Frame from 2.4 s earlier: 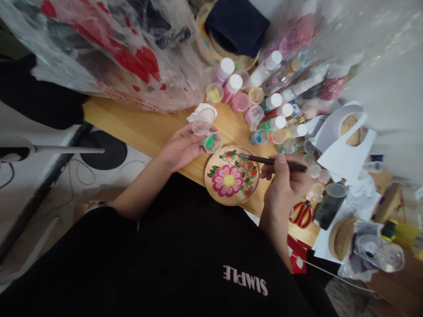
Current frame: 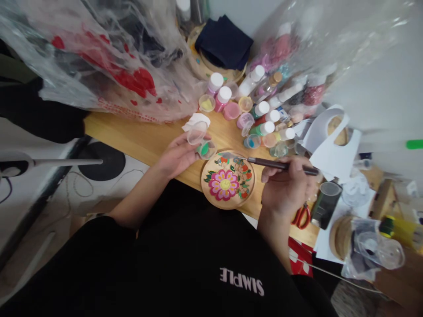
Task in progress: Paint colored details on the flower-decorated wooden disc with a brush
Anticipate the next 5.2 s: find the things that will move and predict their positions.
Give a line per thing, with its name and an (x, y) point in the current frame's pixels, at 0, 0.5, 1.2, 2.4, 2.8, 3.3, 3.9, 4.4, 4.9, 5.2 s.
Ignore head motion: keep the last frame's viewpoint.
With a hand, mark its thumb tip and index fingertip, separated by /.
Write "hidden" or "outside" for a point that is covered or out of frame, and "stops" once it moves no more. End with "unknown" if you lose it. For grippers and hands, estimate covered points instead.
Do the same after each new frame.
dark-handled painting tool with metal tip: (271, 164) (253, 161) (251, 159) (254, 160) (251, 158) (256, 162) (251, 157) (268, 169) (261, 170) (261, 170)
right hand: (291, 157)/(283, 165) (263, 154)/(257, 160) (266, 151)/(259, 158) (271, 150)/(262, 159) (266, 150)/(257, 158) (270, 155)/(261, 160) (271, 148)/(262, 158) (283, 163)/(278, 170) (270, 163)/(266, 170) (269, 164)/(265, 170)

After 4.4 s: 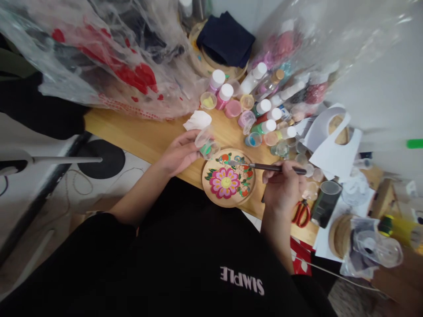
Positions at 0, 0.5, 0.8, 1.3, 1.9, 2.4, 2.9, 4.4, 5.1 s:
right hand: (285, 161)/(279, 168) (272, 161)/(267, 168) stops

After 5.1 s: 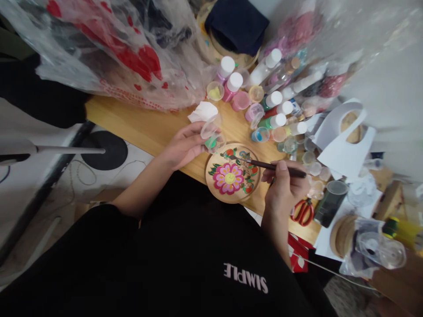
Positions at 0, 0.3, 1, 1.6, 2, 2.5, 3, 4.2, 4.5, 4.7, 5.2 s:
dark-handled painting tool with metal tip: (270, 166) (272, 167) (267, 166) (269, 167) (278, 166) (277, 163) (263, 152) (267, 156) (266, 154) (262, 156) (267, 154)
right hand: (280, 160)/(273, 166) (281, 160)/(274, 167) (278, 159)/(270, 166) (278, 160)/(270, 167) (291, 159)/(282, 166) (301, 155)/(287, 166) (279, 148)/(266, 149) (277, 152)/(270, 154) (278, 149)/(270, 153) (275, 148)/(266, 153) (289, 146)/(275, 154)

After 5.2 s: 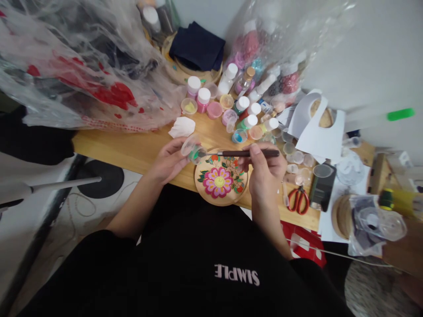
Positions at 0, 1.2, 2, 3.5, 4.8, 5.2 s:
dark-handled painting tool with metal tip: (239, 153) (253, 163) (251, 164) (259, 157) (238, 152) (254, 159)
right hand: (254, 144)/(247, 152) (257, 154)/(256, 162) (256, 156)/(254, 162) (270, 148)/(267, 156) (249, 140)/(247, 151) (265, 150)/(263, 159)

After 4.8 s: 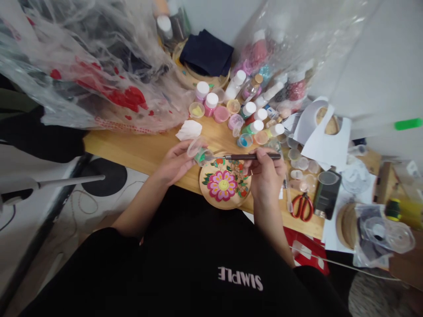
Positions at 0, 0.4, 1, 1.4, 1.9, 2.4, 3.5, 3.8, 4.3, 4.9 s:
dark-handled painting tool with metal tip: (245, 157) (259, 164) (257, 167) (255, 169) (250, 172) (251, 172) (255, 174) (252, 173) (250, 172) (255, 171)
right hand: (256, 146)/(253, 155) (272, 156)/(269, 164) (262, 160)/(259, 167) (259, 162)/(256, 169) (252, 166)/(249, 173) (255, 166)/(251, 172) (257, 169)/(255, 172) (255, 170)/(253, 173) (251, 169)/(249, 172) (258, 166)/(254, 171)

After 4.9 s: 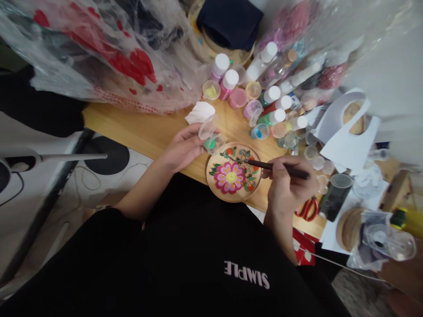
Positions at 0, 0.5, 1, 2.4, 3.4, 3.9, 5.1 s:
dark-handled painting tool with metal tip: (271, 166) (271, 164) (269, 163) (269, 158) stops
right hand: (275, 161)/(269, 167) (278, 156)/(270, 164) (276, 154)/(270, 164) (274, 153)/(274, 156) stops

